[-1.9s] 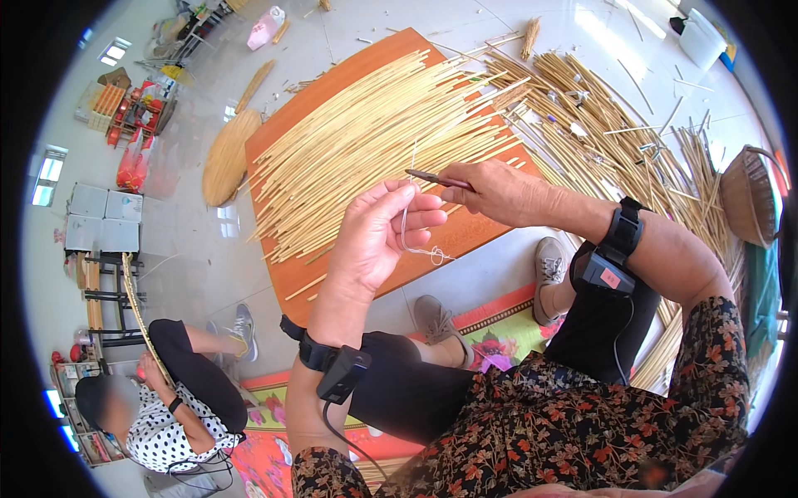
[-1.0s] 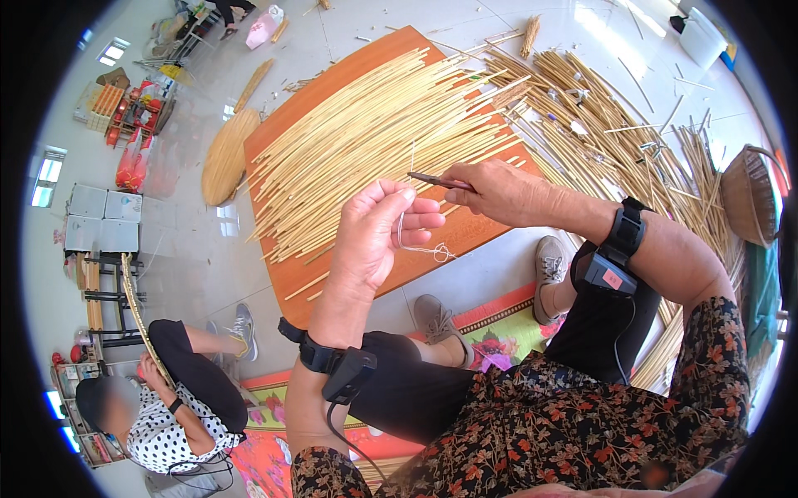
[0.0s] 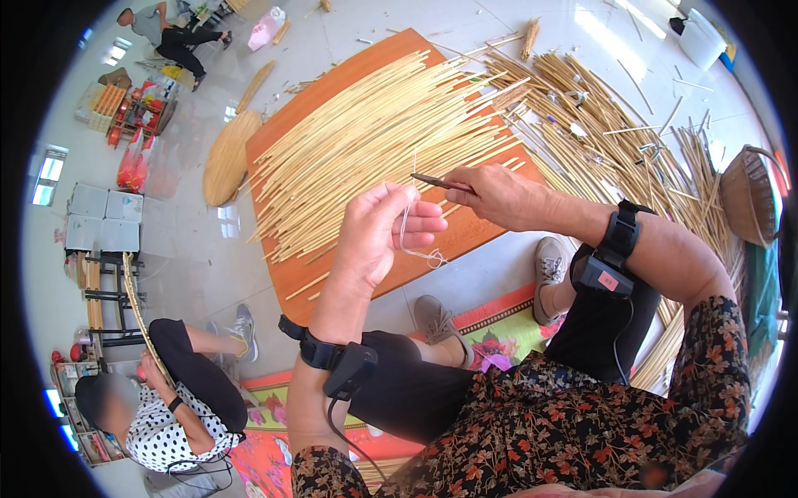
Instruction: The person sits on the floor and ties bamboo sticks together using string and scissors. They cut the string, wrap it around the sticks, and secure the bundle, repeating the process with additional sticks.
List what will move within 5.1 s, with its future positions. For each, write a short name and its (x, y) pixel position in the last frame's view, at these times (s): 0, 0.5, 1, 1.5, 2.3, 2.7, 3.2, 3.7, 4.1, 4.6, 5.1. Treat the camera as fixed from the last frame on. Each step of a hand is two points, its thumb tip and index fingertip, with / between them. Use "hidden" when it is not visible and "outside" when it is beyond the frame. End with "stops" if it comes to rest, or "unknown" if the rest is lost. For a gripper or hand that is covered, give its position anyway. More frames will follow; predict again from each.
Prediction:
dark metal scissors: (446, 184) (446, 182) (447, 186) (446, 191) (444, 182) (445, 180) (447, 179) (449, 184) (441, 182) (387, 220) (354, 249)
white string with needle: (403, 232) (403, 232) (407, 233) (409, 232) (401, 237) (401, 238) (407, 236) (405, 237) (413, 235) (376, 232) (404, 268)
left hand: (407, 190)/(417, 197) (409, 190)/(417, 199) (411, 191)/(419, 200) (410, 190)/(419, 197) (405, 194)/(413, 201) (406, 196)/(414, 204) (408, 197)/(417, 203) (408, 195)/(417, 204) (398, 197)/(405, 193) (360, 221)/(373, 212) (337, 245)/(345, 235)
right hand: (447, 196)/(456, 193) (447, 196)/(457, 195) (447, 200)/(454, 198) (447, 201)/(452, 198) (448, 194)/(452, 199) (448, 193)/(457, 196) (449, 192)/(452, 184) (451, 195)/(455, 190) (435, 206)/(445, 202) (380, 252)/(388, 230) (343, 226)/(345, 225)

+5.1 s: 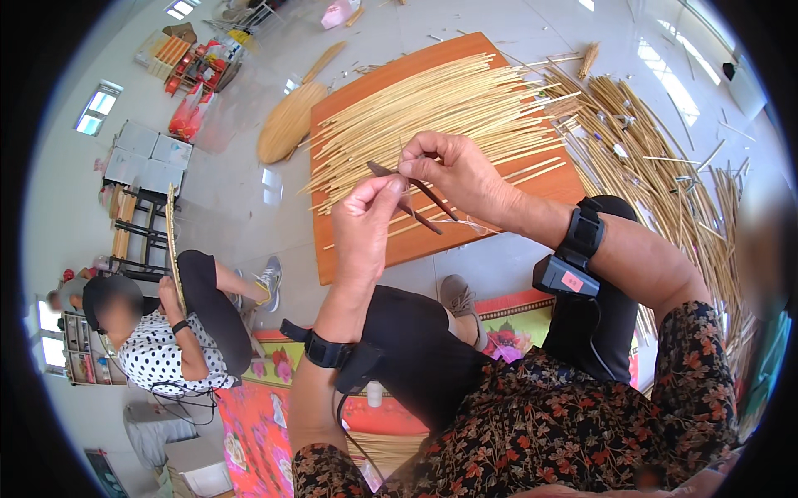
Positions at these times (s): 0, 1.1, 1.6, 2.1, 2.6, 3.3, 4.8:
dark metal scissors: (407, 192) (309, 288) (332, 326) (322, 319) (309, 324) hidden hidden
white string with needle: (446, 214) (445, 210) (467, 226) (482, 229) (495, 231) hidden (521, 196)
small bunch of bamboo sticks: (443, 203) (443, 203) (443, 203) (443, 203) (443, 203) (443, 203) (479, 178)
left hand: (394, 184)/(401, 180) (307, 275)/(303, 267) (337, 330)/(334, 329) (328, 326)/(325, 330) (303, 327)/(299, 327) (432, 200)/(432, 188) (469, 171)/(475, 176)
right hand: (403, 167)/(404, 169) (430, 168)/(427, 174) (467, 180)/(465, 183) (522, 182)/(521, 184) (532, 179)/(530, 182) (520, 277)/(520, 272) (505, 146)/(504, 155)

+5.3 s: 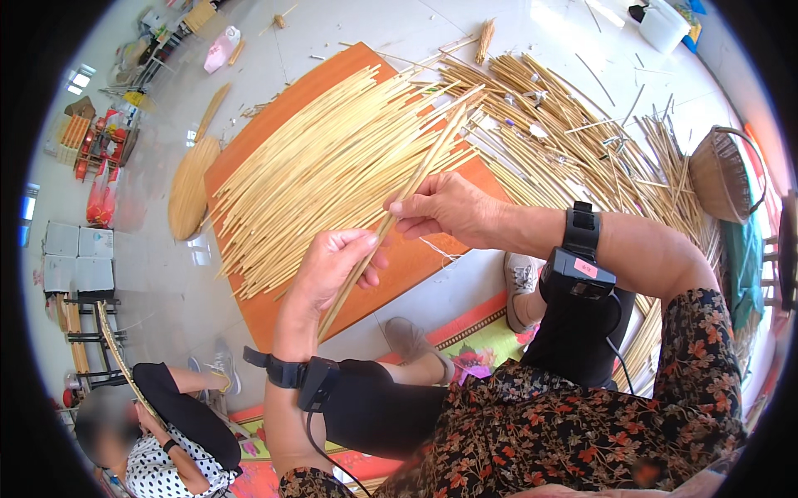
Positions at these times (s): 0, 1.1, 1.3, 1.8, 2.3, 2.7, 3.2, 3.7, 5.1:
white string with needle: (436, 249) (435, 213) (440, 213) (473, 190) (421, 232) (420, 233) (442, 200) stops
small bunch of bamboo sticks: (393, 215) (341, 176) (335, 174) (369, 131) (386, 205) (392, 210) (363, 168) (349, 172) (351, 161)
left hand: (372, 237)/(386, 243) (296, 200)/(311, 187) (293, 200)/(306, 182) (223, 217)/(219, 195) (363, 238)/(377, 240) (369, 254)/(388, 260) (321, 205)/(345, 202) (284, 201)/(297, 195) (258, 217)/(269, 208)
right hand: (391, 205)/(388, 208) (453, 108)/(442, 111) (456, 105)/(447, 110) (458, 93)/(454, 101) (397, 177)/(409, 184) (392, 187)/(395, 197) (443, 109)/(435, 119) (458, 109)/(450, 117) (433, 118)/(426, 128)

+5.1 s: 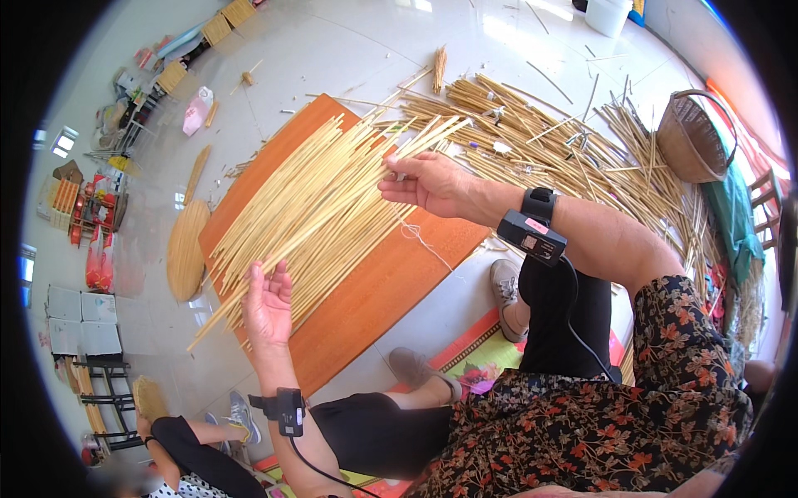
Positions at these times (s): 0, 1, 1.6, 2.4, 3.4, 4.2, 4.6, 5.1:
small bunch of bamboo sticks: (330, 208) (320, 214) (320, 212) (320, 213) (300, 229) (296, 236) (307, 222) (322, 243)
left hand: (252, 270)/(260, 260) (241, 275)/(249, 265) (239, 274)/(247, 265) (241, 273)/(251, 266) (244, 268)/(258, 262) (234, 279)/(251, 271) (230, 284)/(244, 276) (324, 263)/(310, 250)
right hand: (390, 158)/(386, 168) (400, 147)/(394, 155) (396, 148)/(395, 156) (397, 146)/(394, 156) (410, 137)/(405, 143) (420, 134)/(412, 136) (408, 133)/(404, 135) (388, 166)/(386, 171)

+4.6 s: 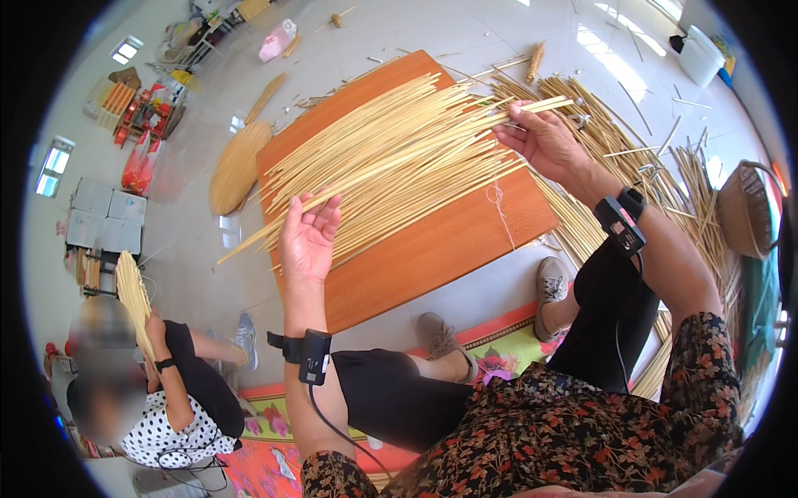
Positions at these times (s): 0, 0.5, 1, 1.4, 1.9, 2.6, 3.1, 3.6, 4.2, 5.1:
white string with needle: (496, 198) (483, 204) (476, 217) (477, 217) (474, 219) (481, 236) (498, 240) stops
small bunch of bamboo sticks: (393, 159) (401, 184) (412, 210) (410, 209) (405, 201) (407, 200) (406, 199) (406, 199) (406, 200) (416, 207)
left hand: (290, 200)/(307, 196) (405, 201)/(395, 184) (434, 211)/(434, 188) (434, 211)/(435, 188) (416, 204)/(415, 180) (419, 201)/(418, 177) (418, 198)/(416, 176) (420, 198)/(418, 174) (416, 197)/(414, 174) (433, 201)/(428, 178)
right hand: (513, 107)/(508, 107) (488, 130)/(483, 135) (479, 158)/(472, 168) (478, 158)/(471, 170) (476, 199)/(479, 199) (471, 192)/(474, 201) (470, 198)/(469, 205) (469, 200)/(466, 205) (465, 202)/(462, 205) (467, 196)/(465, 203)

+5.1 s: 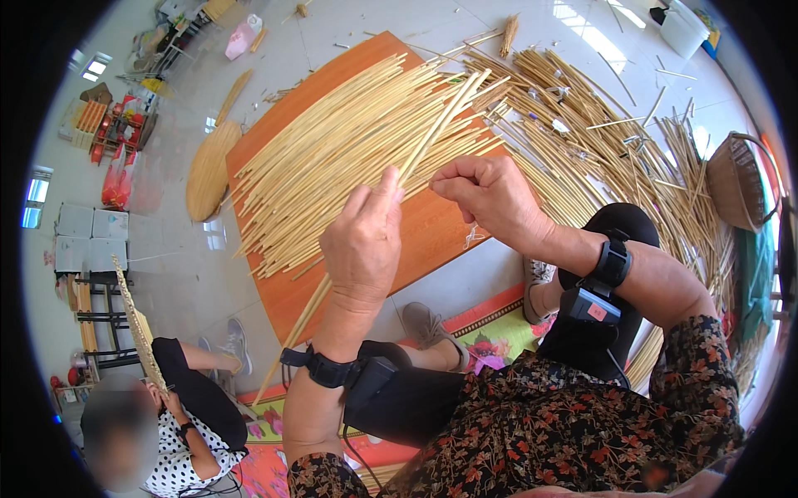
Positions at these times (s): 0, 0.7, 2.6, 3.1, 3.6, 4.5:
white string with needle: (473, 232) (472, 229) (486, 206) (503, 209) (447, 179) (455, 237)
small bunch of bamboo sticks: (383, 202) (382, 202) (370, 208) (378, 233) (385, 252) (396, 238)
left hand: (401, 194)/(394, 170) (399, 188)/(389, 181) (411, 176)/(411, 180) (439, 207)/(429, 205) (443, 240)/(439, 229) (437, 234)/(435, 225)
right hand: (438, 185)/(437, 192) (436, 176)/(433, 185) (438, 135)/(450, 120) (440, 179)/(447, 179) (441, 54)/(449, 64) (457, 213)/(457, 218)

